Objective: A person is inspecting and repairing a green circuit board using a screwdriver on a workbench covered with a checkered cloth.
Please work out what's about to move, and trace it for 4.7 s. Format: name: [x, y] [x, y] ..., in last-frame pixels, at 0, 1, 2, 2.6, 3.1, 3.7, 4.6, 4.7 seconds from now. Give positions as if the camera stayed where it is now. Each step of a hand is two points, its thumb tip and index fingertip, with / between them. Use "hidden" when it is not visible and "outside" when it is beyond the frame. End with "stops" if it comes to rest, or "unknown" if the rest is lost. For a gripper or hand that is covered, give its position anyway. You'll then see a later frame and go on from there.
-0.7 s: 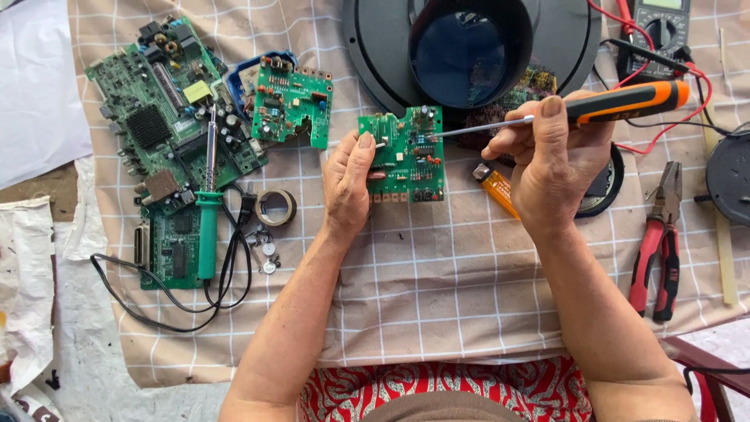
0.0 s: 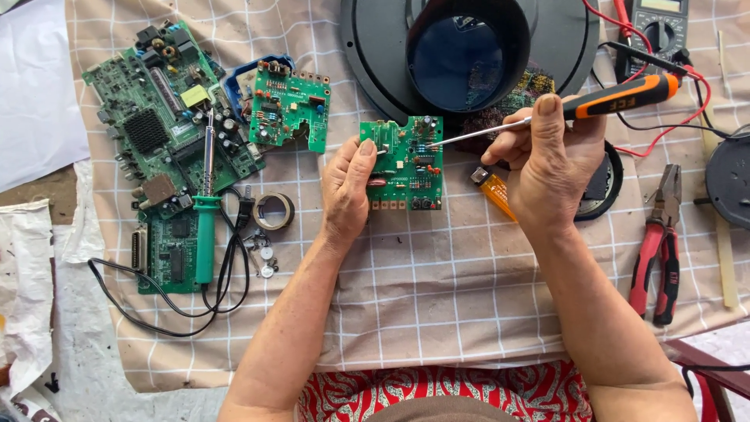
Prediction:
small green circuit board: [402, 163] [399, 159] [395, 156] [395, 158] [392, 156] [396, 155] [383, 145] [383, 145]
orange and black screwdriver: [568, 110] [555, 117] [565, 116] [542, 111] [554, 115] [540, 120] [550, 128] [545, 128]
left hand: [369, 145]/[385, 154] [365, 143]/[377, 159] [360, 143]/[373, 153] [362, 140]/[377, 145] [356, 142]/[372, 153] [361, 142]/[369, 160] [345, 140]/[358, 149] [345, 140]/[358, 151]
right hand: [550, 99]/[551, 110] [536, 108]/[543, 114] [559, 103]/[559, 114] [543, 92]/[536, 98] [554, 103]/[548, 110] [535, 106]/[534, 117] [538, 117]/[540, 123] [531, 120]/[537, 125]

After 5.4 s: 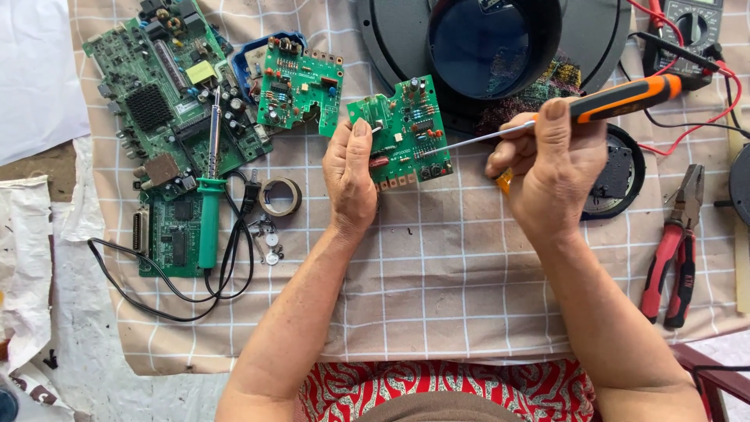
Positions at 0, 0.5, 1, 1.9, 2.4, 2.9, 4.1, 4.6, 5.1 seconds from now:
small green circuit board: [400, 134] [399, 133] [403, 138] [412, 146] [413, 146] [397, 131] [399, 128] [398, 130] [406, 144]
orange and black screwdriver: [562, 115] [568, 112] [596, 108] [583, 103] [579, 103] [578, 111] [563, 121] [564, 146] [589, 134]
left hand: [362, 125]/[372, 138] [361, 125]/[374, 135] [364, 126]/[379, 134] [375, 134]/[394, 135] [377, 131]/[396, 135] [358, 127]/[366, 132] [368, 132]/[368, 123] [366, 128]/[368, 129] [377, 133]/[381, 136]
right hand: [556, 103]/[549, 116] [559, 103]/[559, 113] [600, 92]/[587, 104] [581, 89]/[573, 103] [586, 83]/[572, 103] [580, 94]/[572, 101] [558, 101]/[565, 108] [549, 130]/[571, 132] [600, 111]/[594, 114]

